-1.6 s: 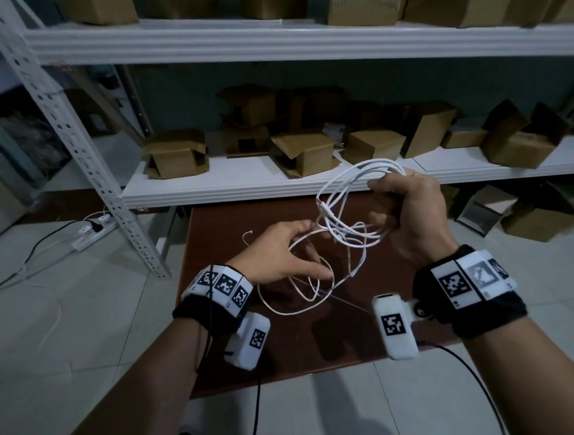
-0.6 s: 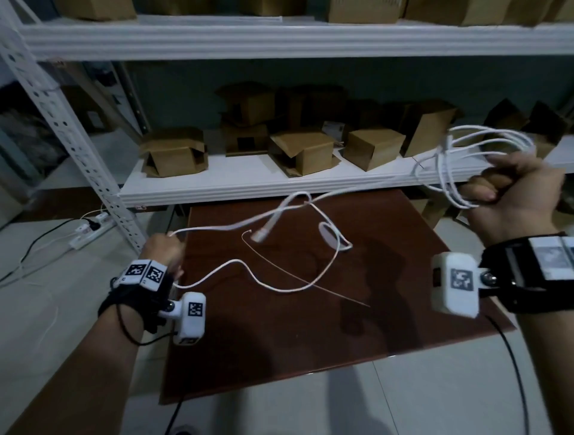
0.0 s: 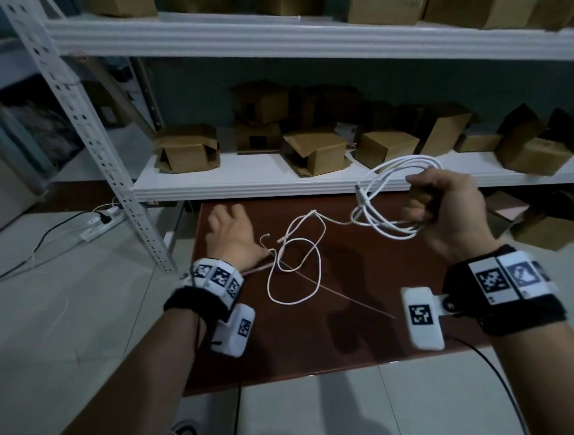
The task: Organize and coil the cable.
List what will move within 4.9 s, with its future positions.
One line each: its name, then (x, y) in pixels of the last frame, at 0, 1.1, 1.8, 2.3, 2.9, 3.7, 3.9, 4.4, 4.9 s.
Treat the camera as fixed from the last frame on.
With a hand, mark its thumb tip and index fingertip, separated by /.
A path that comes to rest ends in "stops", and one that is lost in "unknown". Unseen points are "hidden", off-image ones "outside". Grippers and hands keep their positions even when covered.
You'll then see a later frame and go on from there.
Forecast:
white cable: (370, 204) (351, 220) (327, 241) (330, 225) (326, 239) (343, 225) (351, 218) (341, 228) (327, 236)
left hand: (269, 250)/(241, 213) (331, 196)/(351, 200) (313, 187)/(301, 205) (344, 219)/(322, 231) (316, 169)/(325, 207) (326, 280)/(312, 264) (374, 295)/(370, 281) (342, 233)/(339, 224) (320, 214)/(315, 204)
right hand: (410, 183)/(448, 188) (380, 198)/(403, 205) (335, 212)/(362, 217) (332, 236)/(341, 243) (341, 199)/(338, 215) (369, 185)/(375, 195) (371, 185)/(375, 196) (364, 199)/(371, 211) (337, 214)/(342, 229)

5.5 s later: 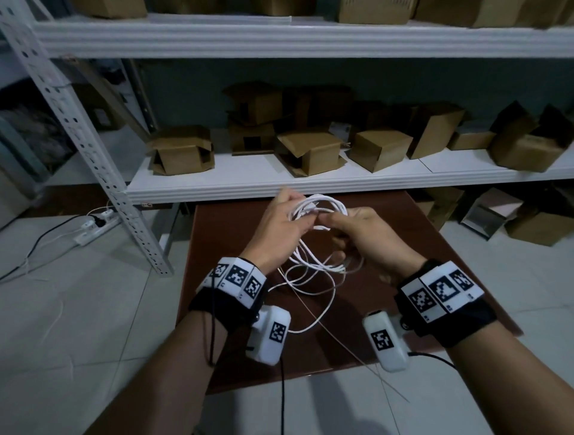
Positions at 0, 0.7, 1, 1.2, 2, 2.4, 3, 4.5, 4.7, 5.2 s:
white cable: (310, 247) (310, 243) (308, 241) (307, 242) (314, 252) (312, 253) (317, 259) (317, 265) (316, 257) (314, 250)
thin white cable tie: (343, 345) (343, 345) (346, 350) (321, 305) (342, 282) stops
left hand: (315, 214)/(317, 219) (282, 176)/(277, 213) (277, 178)/(272, 211) (278, 178)/(273, 212) (305, 187)/(295, 220) (300, 185)/(292, 218) (306, 188)/(306, 225) (301, 183)/(309, 230) (298, 182)/(307, 227) (303, 187)/(293, 221)
right hand: (320, 216)/(321, 239) (323, 255)/(328, 222) (328, 341)/(335, 313) (333, 302)/(344, 300) (355, 175)/(334, 186) (319, 241)/(321, 242) (311, 218)/(318, 201) (312, 221)/(315, 218) (315, 221)/(312, 223) (337, 196)/(339, 190)

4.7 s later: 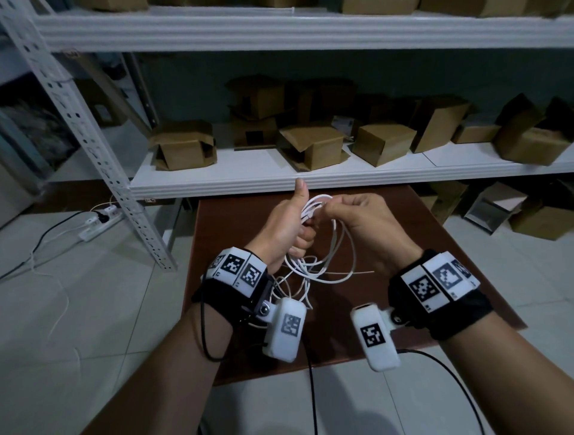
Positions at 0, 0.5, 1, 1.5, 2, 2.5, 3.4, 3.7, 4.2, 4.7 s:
white cable: (320, 251) (319, 244) (322, 251) (325, 249) (321, 277) (311, 238) (322, 254) (319, 245) (313, 244) (325, 266)
left hand: (302, 176)/(311, 221) (307, 181)/(298, 215) (315, 182)/(312, 216) (321, 186)/(303, 216) (332, 202)/(319, 244) (298, 178)/(307, 210) (332, 214)/(309, 234) (326, 225)/(317, 224) (301, 179)/(295, 214) (339, 208)/(319, 240)
right hand: (319, 215)/(316, 217) (342, 190)/(343, 183) (315, 223)/(315, 216) (353, 177)/(357, 212) (324, 217)/(338, 235) (342, 172)/(365, 199) (335, 219)/(353, 220) (340, 204)/(362, 203) (327, 204)/(352, 211) (328, 242)/(338, 245)

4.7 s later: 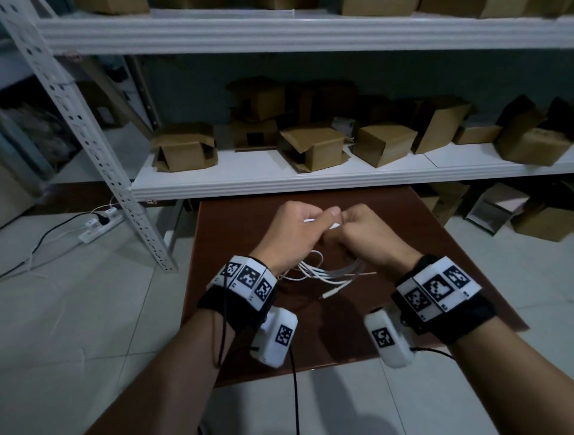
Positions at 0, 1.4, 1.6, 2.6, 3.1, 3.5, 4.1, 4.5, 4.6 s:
white cable: (325, 267) (332, 261) (341, 237) (344, 239) (338, 248) (377, 217) (345, 235) (336, 242) (336, 238)
left hand: (339, 209)/(319, 241) (344, 229)/(326, 241) (317, 253)/(326, 225) (316, 199)/(317, 224) (319, 202)/(320, 215) (207, 193)/(214, 194) (373, 249)/(350, 166) (343, 217)/(335, 221) (331, 199)/(330, 216)
right hand: (328, 243)/(337, 246) (335, 231)/(329, 236) (361, 212)/(359, 212) (360, 211)/(362, 214) (340, 228)/(346, 234) (403, 190)/(413, 190) (347, 222)/(356, 228) (346, 212)/(341, 216) (348, 205)/(346, 211)

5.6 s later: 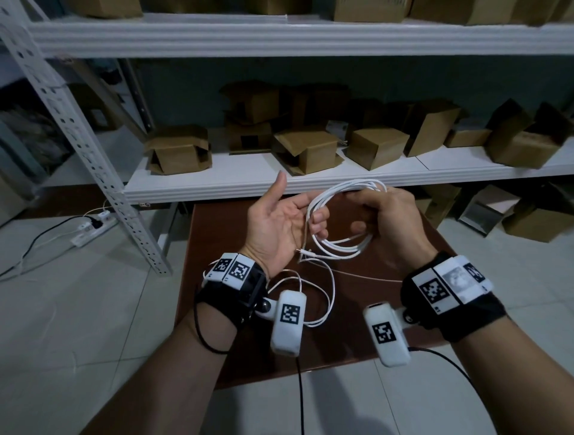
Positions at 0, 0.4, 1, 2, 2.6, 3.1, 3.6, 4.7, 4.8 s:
white cable: (330, 233) (328, 231) (324, 246) (324, 250) (323, 245) (328, 235) (336, 235) (323, 247) (322, 250)
left hand: (286, 172)/(335, 197) (295, 165)/(330, 183) (326, 199)/(319, 194) (302, 189)/(323, 233) (296, 257)/(301, 277) (310, 262)/(321, 269) (320, 266)/(317, 256) (308, 220)/(327, 222) (316, 194)/(334, 227)
right hand: (350, 197)/(344, 192) (349, 196)/(354, 190) (326, 240)/(337, 242) (336, 228)/(349, 229) (335, 221)/(358, 219) (344, 209)/(362, 209) (355, 207)/(369, 209) (333, 224)/(336, 233) (330, 226)/(338, 236)

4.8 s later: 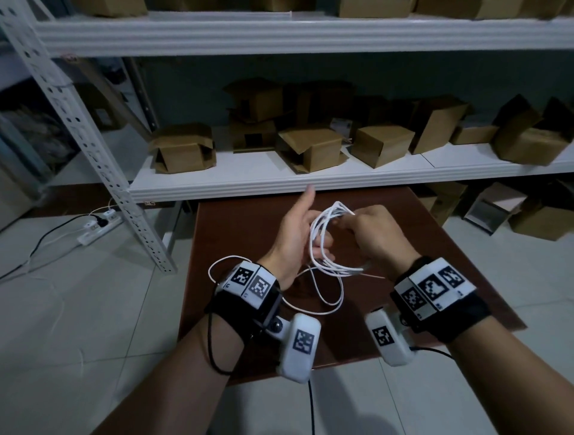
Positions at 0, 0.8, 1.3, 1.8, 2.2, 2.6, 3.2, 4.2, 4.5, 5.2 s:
white cable: (327, 248) (329, 246) (331, 283) (330, 265) (323, 252) (323, 269) (324, 242) (325, 238) (331, 264) (332, 223)
left hand: (322, 192)/(340, 225) (319, 200)/(315, 225) (335, 225)/(315, 250) (333, 207)/(316, 234) (315, 193)/(304, 226) (331, 204)/(308, 236) (323, 187)/(309, 217) (315, 184)/(302, 210) (343, 206)/(325, 235) (322, 182)/(332, 211)
right hand: (336, 223)/(344, 234) (333, 216)/(338, 221) (326, 254)/(332, 253) (321, 232)/(321, 238) (315, 221)/(324, 232) (322, 244)/(338, 254) (330, 221)/(353, 215) (327, 214)/(326, 210) (332, 231)/(346, 242) (350, 205)/(373, 202)

